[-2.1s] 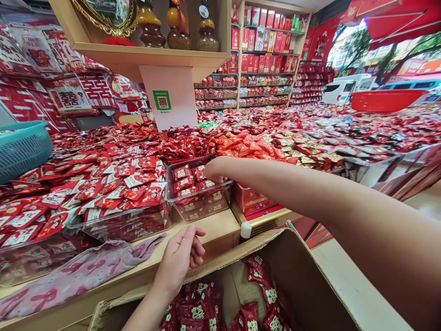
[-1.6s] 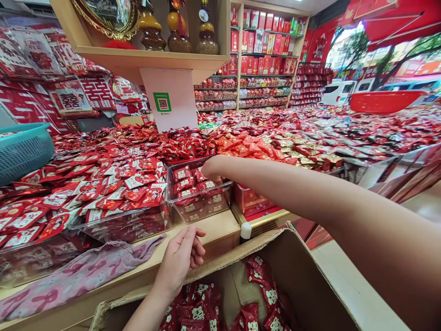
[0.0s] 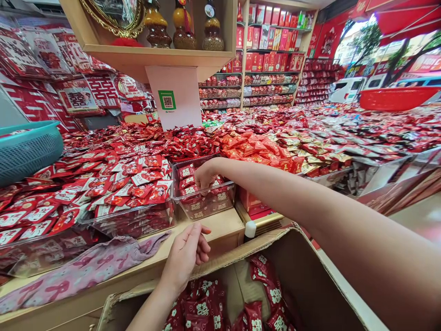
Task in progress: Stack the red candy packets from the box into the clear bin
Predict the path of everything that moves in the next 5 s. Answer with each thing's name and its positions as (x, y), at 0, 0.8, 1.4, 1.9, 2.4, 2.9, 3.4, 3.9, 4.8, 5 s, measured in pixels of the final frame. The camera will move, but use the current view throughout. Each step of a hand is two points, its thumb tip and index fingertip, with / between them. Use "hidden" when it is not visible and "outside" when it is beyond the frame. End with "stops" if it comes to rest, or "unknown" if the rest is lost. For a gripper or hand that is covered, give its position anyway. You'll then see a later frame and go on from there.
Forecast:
right hand: (205, 199)/(205, 194) (208, 189)/(204, 188) (211, 191)/(206, 191) (216, 194)/(211, 188) (214, 197)/(208, 193) (215, 193)/(210, 193) (222, 184)/(217, 186) (216, 195)/(214, 193) (216, 185)/(211, 190) (212, 181)/(209, 183)

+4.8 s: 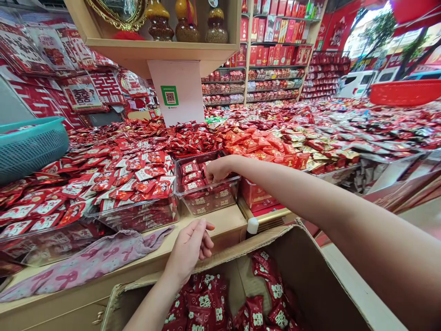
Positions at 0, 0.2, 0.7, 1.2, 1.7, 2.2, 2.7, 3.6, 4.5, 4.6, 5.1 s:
red candy packet with white print: (255, 313) (255, 313) (255, 313) (255, 313) (255, 313) (238, 297) (219, 279) (202, 226) (210, 222) (210, 176) (204, 155)
left hand: (207, 220)/(214, 230) (207, 220)/(214, 229) (206, 220)/(213, 230) (206, 221)/(214, 230) (205, 222)/(213, 232) (208, 221)/(214, 230) (188, 214)/(205, 220) (194, 215)/(203, 211) (197, 219)/(200, 211) (195, 219)/(199, 213) (205, 224)/(206, 219)
right hand: (219, 181)/(213, 186) (214, 177)/(211, 179) (214, 174)/(213, 174) unknown

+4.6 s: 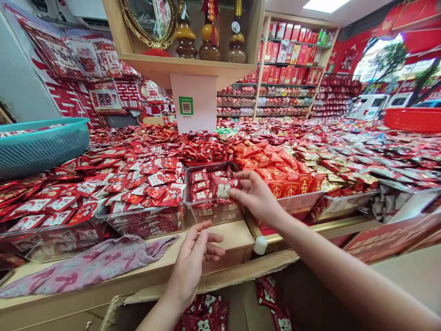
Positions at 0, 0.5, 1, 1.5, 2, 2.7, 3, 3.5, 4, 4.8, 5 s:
red candy packet with white print: (223, 188) (216, 165) hidden hidden hidden hidden hidden hidden hidden hidden hidden
left hand: (206, 231)/(210, 225) (215, 238)/(216, 232) (220, 243)/(222, 240) (220, 245)/(224, 243) (222, 247)/(226, 247) stops
right hand: (230, 192)/(235, 180) (217, 163)/(220, 156) unknown

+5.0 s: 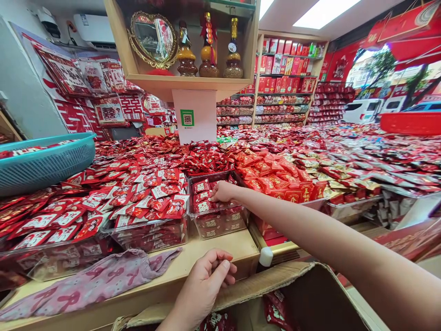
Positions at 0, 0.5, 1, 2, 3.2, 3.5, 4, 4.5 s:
red candy packet with white flowers: (205, 206) (205, 219) (227, 265) (227, 267) (225, 284) stops
red candy packet with white print: hidden hidden (199, 202) (198, 204) (223, 239) (227, 246) (226, 241) (227, 226)
left hand: (230, 260)/(234, 262) (201, 244)/(199, 225) (237, 269)/(231, 254) (237, 271)/(230, 256) (216, 246)/(225, 244) (214, 247)/(226, 252) (213, 244)/(221, 237) (212, 244)/(226, 246)
right hand: (207, 202)/(209, 201) (212, 205)/(214, 205) (205, 213)/(201, 212) (204, 212)/(201, 217) (224, 246)/(226, 239) (235, 227)/(236, 234) (236, 233)/(234, 242) (241, 219)/(247, 225)

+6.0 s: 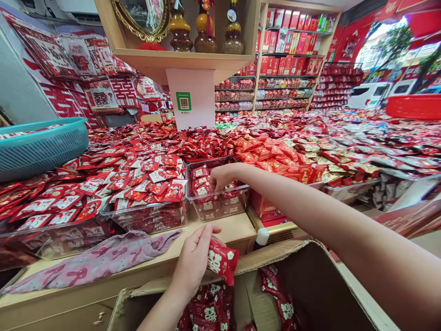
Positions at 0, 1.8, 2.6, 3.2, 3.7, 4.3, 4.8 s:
red candy packet with white flowers: (222, 260) (202, 165) (200, 170) (198, 168) (198, 177) stops
left hand: (212, 225)/(220, 227) (208, 226)/(206, 222) (211, 229)/(212, 226) (214, 230)/(215, 230) (219, 233)/(220, 234) stops
right hand: (216, 195)/(215, 192) (203, 160)/(210, 159) (200, 164)/(208, 158) (201, 165)/(204, 160) (204, 175)/(204, 175) (222, 182)/(216, 175) (202, 167)/(209, 169)

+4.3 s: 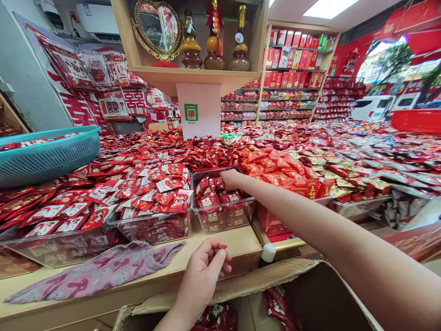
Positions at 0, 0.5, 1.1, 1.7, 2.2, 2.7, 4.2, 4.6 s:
red candy packet with white flowers: (205, 185) (205, 185) (209, 170) (211, 237) (216, 240) (218, 242) (212, 244) (207, 250)
red candy packet with white print: hidden hidden hidden hidden (204, 184) (204, 184) (225, 233) (226, 249)
red candy packet with white print: hidden hidden hidden hidden hidden hidden (204, 186) (202, 170)
left hand: (226, 249)/(227, 250) (226, 249)/(228, 249) (224, 247)/(224, 244) (216, 237)/(210, 231) (220, 241)/(213, 236) (222, 244)/(214, 238) (209, 237)/(205, 234) (204, 234)/(202, 234)
right hand: (228, 193)/(222, 186) (209, 177)/(215, 180) (211, 165)/(212, 162) (207, 182)/(204, 181) (212, 187)/(211, 187) (216, 194)/(212, 189) (210, 180)/(210, 177) (211, 171)/(212, 173)

